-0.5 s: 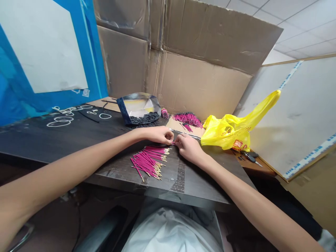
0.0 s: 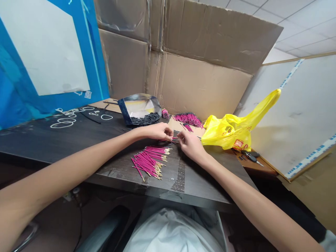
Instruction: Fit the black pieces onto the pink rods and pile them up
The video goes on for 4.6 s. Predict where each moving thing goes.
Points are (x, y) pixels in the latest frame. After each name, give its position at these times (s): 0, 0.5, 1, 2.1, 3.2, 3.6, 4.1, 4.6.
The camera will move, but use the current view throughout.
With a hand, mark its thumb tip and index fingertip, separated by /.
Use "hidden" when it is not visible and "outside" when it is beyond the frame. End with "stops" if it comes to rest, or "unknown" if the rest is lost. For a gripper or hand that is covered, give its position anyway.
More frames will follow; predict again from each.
small bunch of pink rods: (174, 138) (175, 137) (175, 137) (173, 142) (174, 141) (176, 139) (173, 120) (175, 126)
left hand: (171, 141)/(169, 142) (172, 141)/(171, 142) (174, 140)/(171, 142) (172, 145)/(167, 146) (174, 143)/(170, 145) (176, 141)/(174, 143) (176, 122)/(172, 126) (176, 128)/(172, 132)
right hand: (179, 140)/(177, 138) (181, 139)/(177, 137) (179, 138)/(177, 138) (182, 144)/(180, 146) (178, 142)/(178, 141) (180, 139)/(178, 140) (178, 141)/(175, 139) (177, 143)/(175, 144)

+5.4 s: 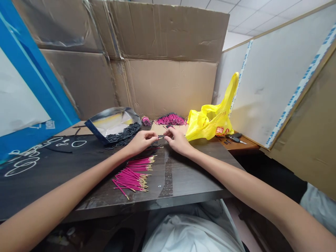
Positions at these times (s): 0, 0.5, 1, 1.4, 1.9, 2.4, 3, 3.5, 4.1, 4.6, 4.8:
small bunch of pink rods: (159, 137) (154, 135) (158, 137) (158, 137) (160, 138) (160, 138) (154, 131) (156, 134) stops
left hand: (160, 138)/(157, 143) (156, 137)/(153, 142) (159, 138)/(156, 143) (159, 139)/(156, 143) (161, 140)/(158, 144) (161, 140)/(158, 145) (156, 132)/(153, 136) (158, 135)/(156, 140) stops
right hand: (165, 138)/(164, 136) (159, 142)/(154, 143) (166, 137)/(164, 137) (165, 137)/(163, 137) (166, 137)/(163, 135) (165, 138)/(163, 136) (160, 143)/(161, 144) (160, 151)/(160, 153) (164, 137)/(164, 138) stops

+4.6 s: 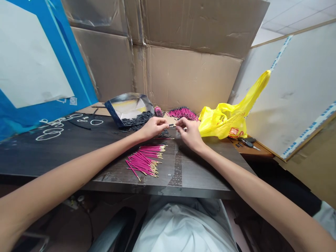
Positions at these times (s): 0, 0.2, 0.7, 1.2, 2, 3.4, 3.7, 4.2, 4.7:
right hand: (177, 128)/(176, 127) (178, 127)/(177, 127) (175, 128)/(177, 126) (175, 128)/(178, 126) (174, 139)/(175, 141) (174, 138)/(171, 138) (181, 132)/(180, 133) (181, 131)/(180, 132) (181, 129)/(180, 131)

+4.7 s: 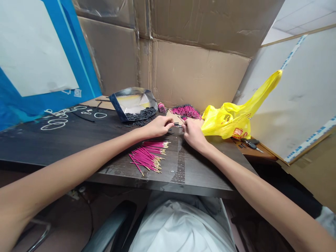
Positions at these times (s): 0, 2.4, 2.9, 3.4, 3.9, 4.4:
left hand: (175, 125)/(171, 128) (174, 123)/(172, 126) (176, 124)/(173, 128) (177, 125)/(175, 129) (178, 127)/(178, 132) (179, 127)/(173, 133)
right hand: (184, 126)/(183, 129) (185, 142)/(179, 143) (181, 127)/(179, 128) (179, 124)/(181, 127) (180, 124)/(181, 127) (183, 121)/(185, 124)

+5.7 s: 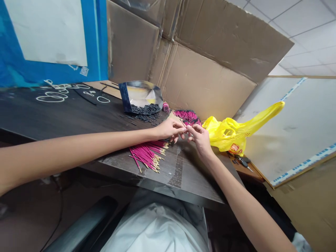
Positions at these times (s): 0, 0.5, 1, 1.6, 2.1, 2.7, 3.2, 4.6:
small bunch of pink rods: (186, 131) (183, 134) (186, 136) (185, 138) (183, 139) (182, 139) (182, 134) (188, 125)
left hand: (189, 131)/(186, 137) (184, 135)/(193, 122) (185, 131)/(192, 126) (186, 131)/(191, 127) (186, 132)/(190, 128) (185, 131)/(189, 129) (184, 125)/(185, 125) (171, 114)/(176, 115)
right hand: (187, 127)/(189, 131) (184, 131)/(187, 136) (185, 132)/(184, 133) (184, 133)/(184, 136) (183, 134)/(182, 136) (182, 132)/(183, 137) (179, 134)/(181, 137) (191, 124)/(192, 124)

